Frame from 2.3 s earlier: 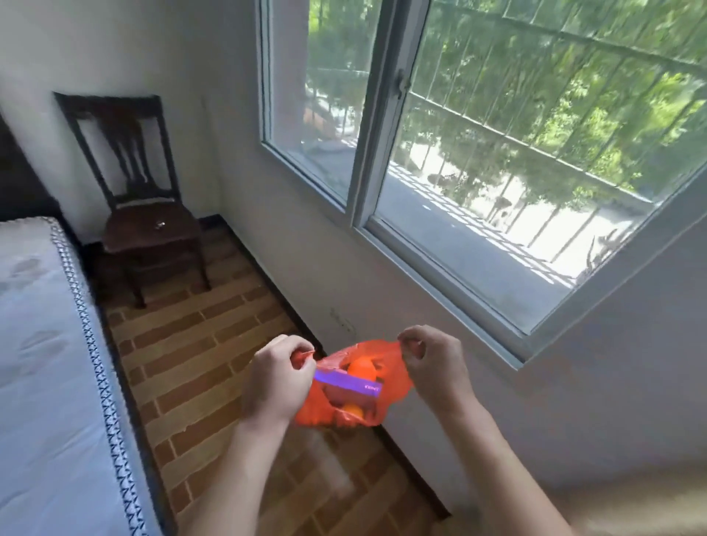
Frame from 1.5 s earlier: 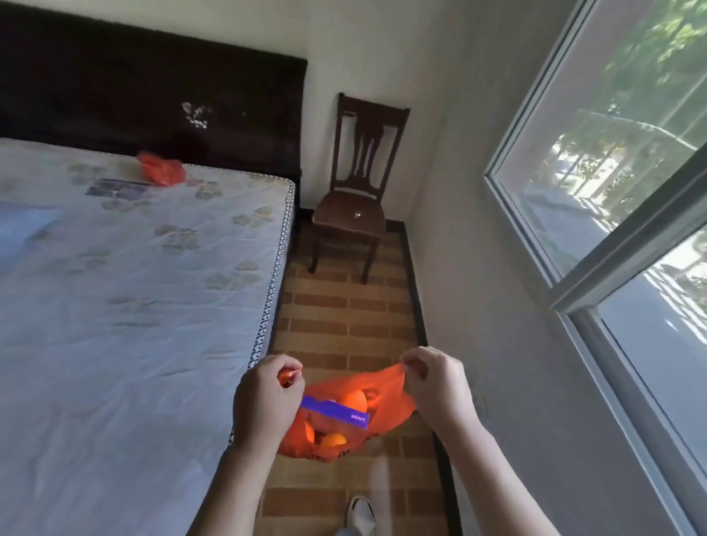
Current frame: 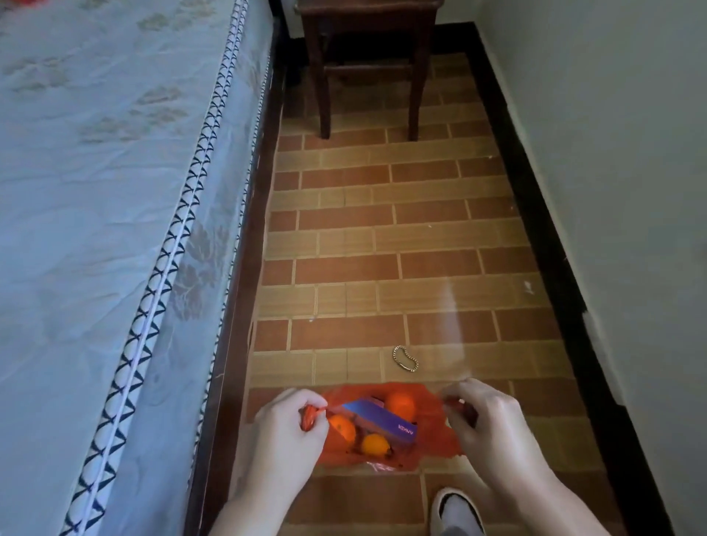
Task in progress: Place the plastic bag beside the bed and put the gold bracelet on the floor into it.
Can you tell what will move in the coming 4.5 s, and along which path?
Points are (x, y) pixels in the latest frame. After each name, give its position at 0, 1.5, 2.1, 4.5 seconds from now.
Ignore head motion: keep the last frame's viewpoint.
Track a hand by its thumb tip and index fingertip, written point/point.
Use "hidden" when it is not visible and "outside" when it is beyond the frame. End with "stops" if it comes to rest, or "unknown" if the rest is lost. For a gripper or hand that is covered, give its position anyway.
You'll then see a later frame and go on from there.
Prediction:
red plastic bag: (381, 425) (377, 417) (378, 409) (387, 411)
gold chain bracelet: (405, 359) (405, 359) hidden (395, 341)
left hand: (324, 419)/(329, 412) (363, 428)/(359, 396) (368, 485)/(391, 450) (352, 406)/(351, 382)
right hand: (448, 415)/(435, 408) (397, 410)/(395, 393) (388, 369)/(375, 353) (403, 335)/(403, 334)

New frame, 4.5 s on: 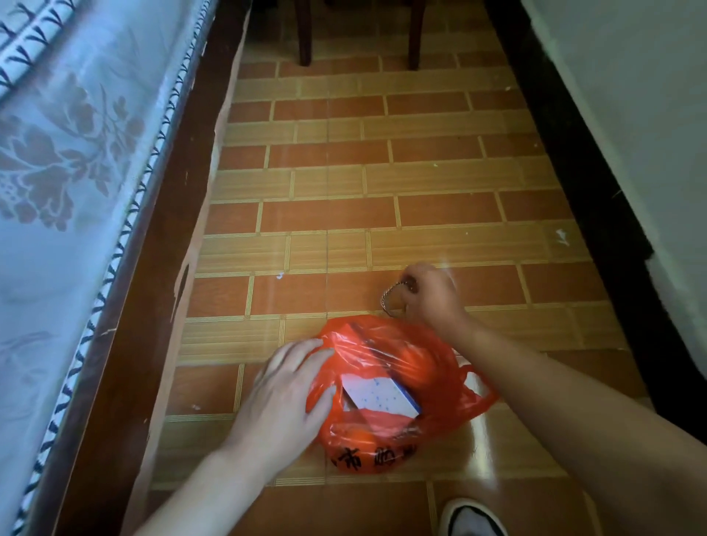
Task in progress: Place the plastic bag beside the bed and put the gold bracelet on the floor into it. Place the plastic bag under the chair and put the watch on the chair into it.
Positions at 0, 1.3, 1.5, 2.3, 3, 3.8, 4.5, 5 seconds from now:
red plastic bag: (387, 389) (384, 400) (378, 400) (369, 400) (360, 392) hidden hidden hidden
gold chain bracelet: (394, 297) (370, 387) (370, 385) (352, 402) (352, 402) hidden hidden hidden
left hand: (330, 382)/(331, 346) (369, 392)/(372, 363) (345, 404)/(347, 362) (311, 388)/(310, 346) (297, 381)/(289, 366) unknown
right hand: (405, 290)/(405, 289) (380, 391)/(380, 371) (385, 391)/(388, 375) (410, 383)/(408, 369) (432, 368)/(426, 364) unknown

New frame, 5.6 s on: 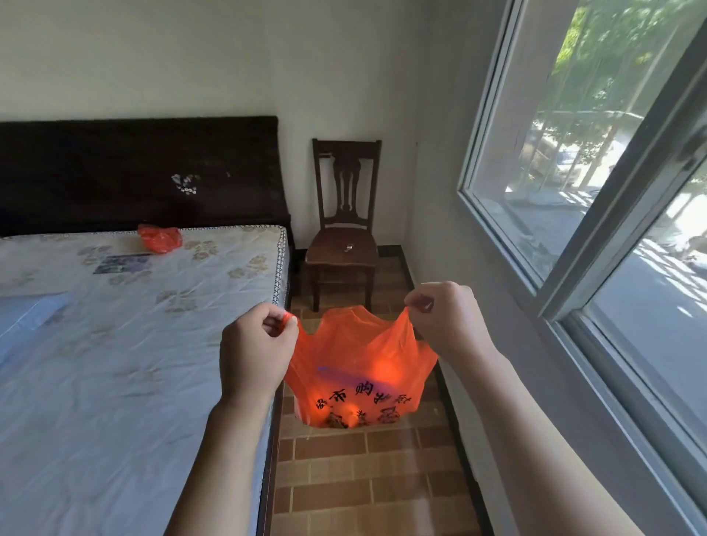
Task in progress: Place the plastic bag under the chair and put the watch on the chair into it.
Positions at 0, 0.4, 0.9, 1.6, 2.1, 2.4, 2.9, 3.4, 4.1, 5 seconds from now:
red plastic bag: (359, 370) (391, 313) (365, 269) (306, 210) (301, 214) (317, 200) (337, 193) (333, 222) (334, 278) (338, 311)
left hand: (292, 320)/(292, 325) (326, 277)/(329, 280) (319, 247)/(320, 248) (281, 210)/(280, 210) (275, 206)/(274, 206) (289, 194)/(288, 193) (311, 205)/(310, 202) (310, 229)/(310, 227) (317, 284)/(316, 282) (328, 310)/(328, 308)
right hand: (420, 308)/(405, 304) (435, 269)/(422, 267) (406, 243)/(397, 240) (358, 201)/(350, 199) (349, 194)/(341, 192) (358, 186)/(350, 185) (368, 196)/(361, 195) (361, 224)/(356, 222) (353, 281)/(351, 279) (347, 315)/(347, 315)

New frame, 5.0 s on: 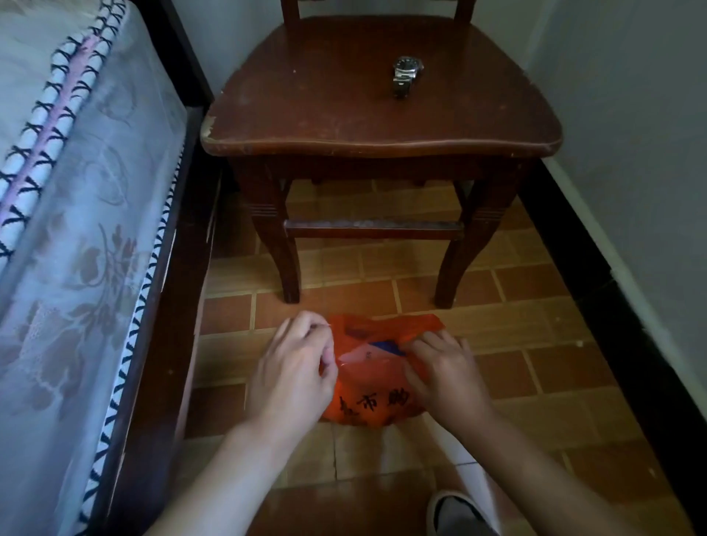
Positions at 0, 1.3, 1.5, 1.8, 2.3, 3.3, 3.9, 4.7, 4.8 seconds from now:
left hand: (330, 362)/(327, 366) (364, 385)/(355, 342) (336, 379)/(322, 349) (344, 363)/(336, 349) (360, 406)/(361, 357) (339, 425)/(336, 352) (373, 351)/(347, 287) (372, 169)/(355, 98) (365, 178)/(345, 109)
right hand: (407, 363)/(403, 356) (390, 371)/(390, 329) (400, 368)/(405, 323) (396, 363)/(399, 316) (372, 482)/(356, 429) (408, 407)/(395, 339) (391, 369)/(401, 292) (366, 119)/(387, 52) (365, 111)/(386, 54)

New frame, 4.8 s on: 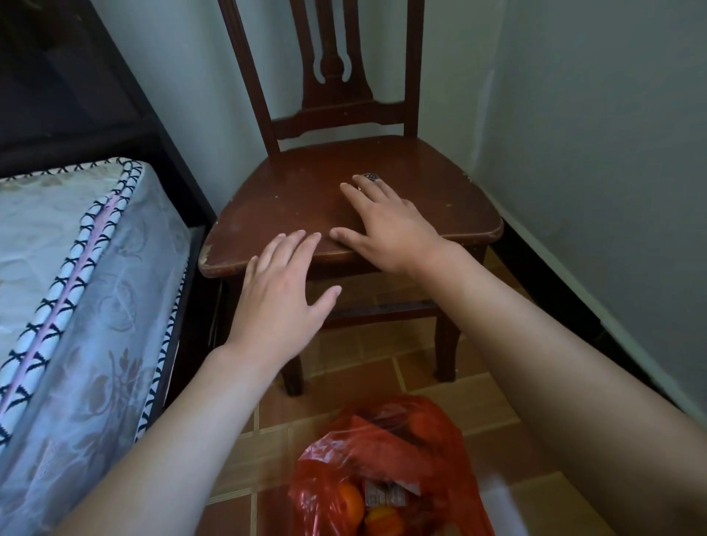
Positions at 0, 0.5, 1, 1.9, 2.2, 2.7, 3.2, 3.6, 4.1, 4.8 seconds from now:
silver metal wristwatch: (370, 178) (337, 218) (381, 370) (382, 464) (382, 458) (376, 460) (370, 471) (372, 472) (406, 465) (368, 492)
left hand: (338, 282)/(315, 230) (329, 315)/(308, 266) (334, 404)/(312, 348) (397, 485)/(385, 463) (369, 464)/(370, 435) (370, 474)/(376, 432) (374, 475)/(377, 449) (376, 480)/(375, 463) (333, 464)/(331, 437) (316, 508)/(313, 452)
right hand: (333, 227)/(345, 181) (363, 260)/(350, 240) (390, 352)/(381, 350) (406, 450)/(395, 450) (407, 460)/(404, 452) (393, 467)/(394, 450) (393, 475)/(389, 462) (394, 475)/(397, 484) (426, 470)/(418, 473) (380, 486)/(365, 470)

